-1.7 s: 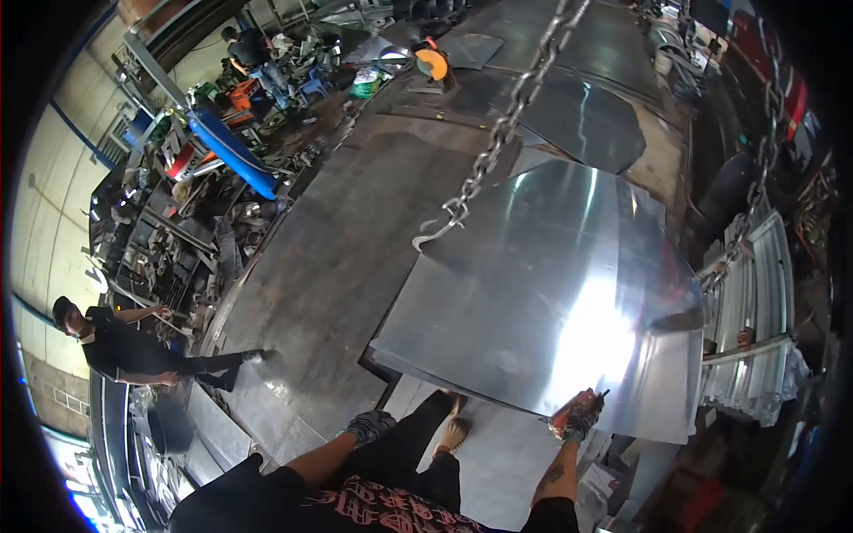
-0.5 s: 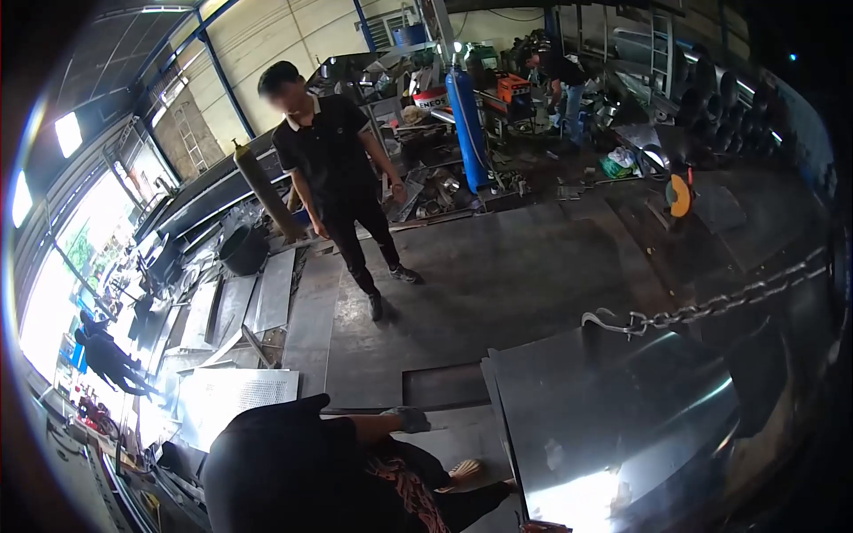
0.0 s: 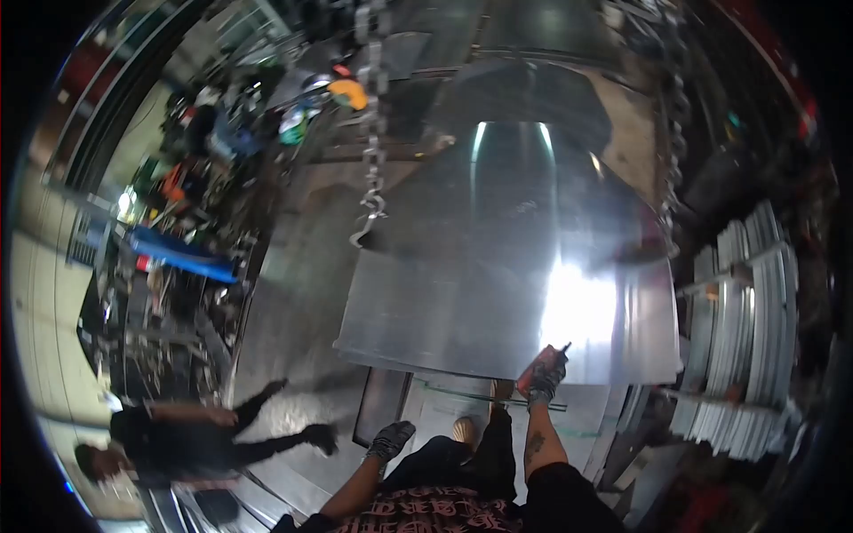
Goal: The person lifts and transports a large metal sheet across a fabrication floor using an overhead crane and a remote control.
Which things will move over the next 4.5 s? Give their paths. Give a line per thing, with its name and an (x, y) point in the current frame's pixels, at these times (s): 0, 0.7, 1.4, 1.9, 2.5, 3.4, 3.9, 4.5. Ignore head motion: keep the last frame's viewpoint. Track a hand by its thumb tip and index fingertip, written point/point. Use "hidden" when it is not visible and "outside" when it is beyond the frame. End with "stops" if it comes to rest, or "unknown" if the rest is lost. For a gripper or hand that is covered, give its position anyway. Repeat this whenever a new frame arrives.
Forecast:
large shiny metal sheet: (513, 260) (535, 213) (568, 180) (576, 182) (567, 144) (551, 127) (543, 107) (547, 112)
orange crane remote control: (540, 369) (555, 302) (580, 249) (599, 284) (589, 307) (565, 287) (569, 290) (580, 211)
left hand: (409, 430)/(408, 424) (414, 336)/(406, 335) (486, 271)/(481, 263) (504, 262)/(498, 250) (518, 216)/(509, 212) (509, 175)/(503, 170) (498, 173)/(494, 177) (485, 182)/(483, 192)
right hand: (539, 361)/(561, 352) (558, 291)/(575, 284) (582, 243)/(596, 239) (602, 274)/(616, 277) (583, 298)/(595, 304) (567, 296)/(560, 274) (565, 300)/(569, 288) (579, 200)/(582, 210)

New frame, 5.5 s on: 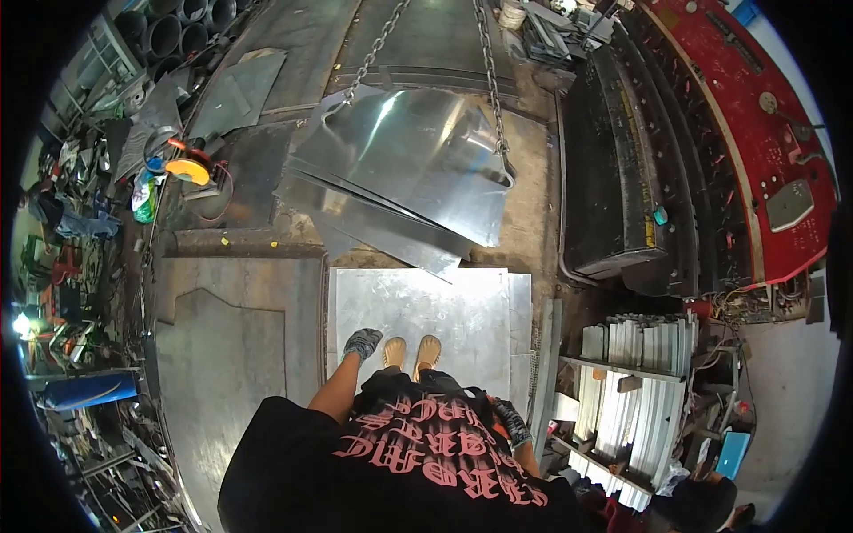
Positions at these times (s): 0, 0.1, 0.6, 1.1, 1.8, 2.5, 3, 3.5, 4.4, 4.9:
orange crane remote control: (498, 426) (500, 420) (514, 409) (525, 406) (566, 348) (595, 298) (603, 287) stops
left hand: (379, 332)/(375, 335) (375, 330)/(371, 331) (383, 325)/(377, 327) (413, 315)/(410, 319) (478, 239)/(468, 244) (480, 238)/(472, 245) (526, 232)/(515, 237) (527, 239)/(516, 245) (534, 240)/(523, 245) (529, 232)/(518, 239)
right hand: (495, 404)/(492, 400) (496, 401)/(493, 397) (513, 391)/(508, 386) (526, 391)/(519, 388) (563, 324)/(556, 323) (592, 285)/(585, 285) (602, 277)/(594, 277) stops

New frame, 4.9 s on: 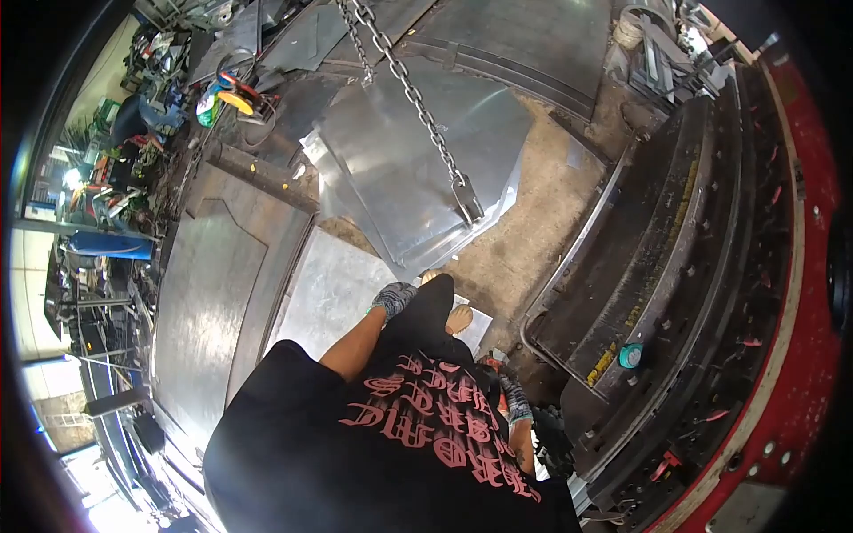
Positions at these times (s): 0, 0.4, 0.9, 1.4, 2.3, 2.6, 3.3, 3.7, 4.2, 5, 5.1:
orange crane remote control: (496, 382) (514, 369) (495, 297) (446, 199) (401, 162) (424, 164) (508, 89) (468, 38) outside outside outside
lifting chain with plate clamps: (420, 107) (420, 107) (420, 107) (420, 107) (420, 107) (420, 107) (330, 30) (325, 8) (310, 40) stops
yellow crane hook block: hidden hidden hidden outside outside outside outside outside (217, 9) (235, 1) outside
left hand: (413, 289)/(409, 289) (401, 274)/(394, 278) (356, 237)/(356, 243) (318, 224)/(321, 231) (311, 279)/(315, 285) (320, 223)/(324, 228) (348, 70)/(332, 83) (301, 37)/(293, 53) (281, 60)/(287, 73) (289, 59)/(292, 66) (286, 55)/(293, 62)
right hand: (505, 377)/(499, 373) (514, 350)/(507, 348) (486, 275)/(481, 274) (448, 184)/(440, 181) (398, 151)/(394, 154) (419, 153)/(415, 157) (507, 84)/(502, 81) (469, 37)/(461, 37) outside outside (422, 1)/(424, 5)

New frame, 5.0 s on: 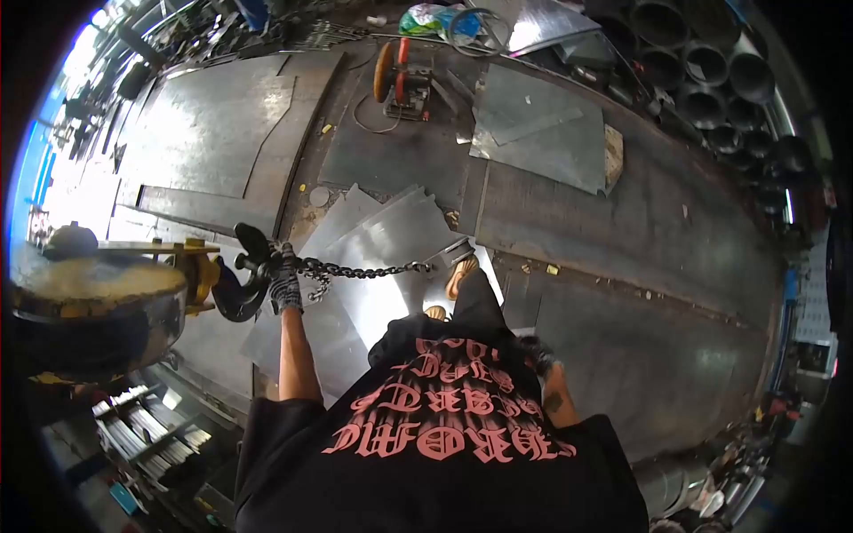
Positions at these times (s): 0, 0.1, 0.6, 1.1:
orange crane remote control: (530, 357) (532, 361) (548, 338) (542, 276)
yellow crane hook block: (120, 293) (121, 313) (153, 201) (96, 277)
left hand: (286, 247)/(284, 252) (287, 240)/(289, 250) (307, 256)/(292, 253) (264, 281)/(257, 269)
right hand: (518, 346)/(516, 344) (518, 357)/(514, 357) (537, 324)/(530, 325) (530, 277)/(522, 274)

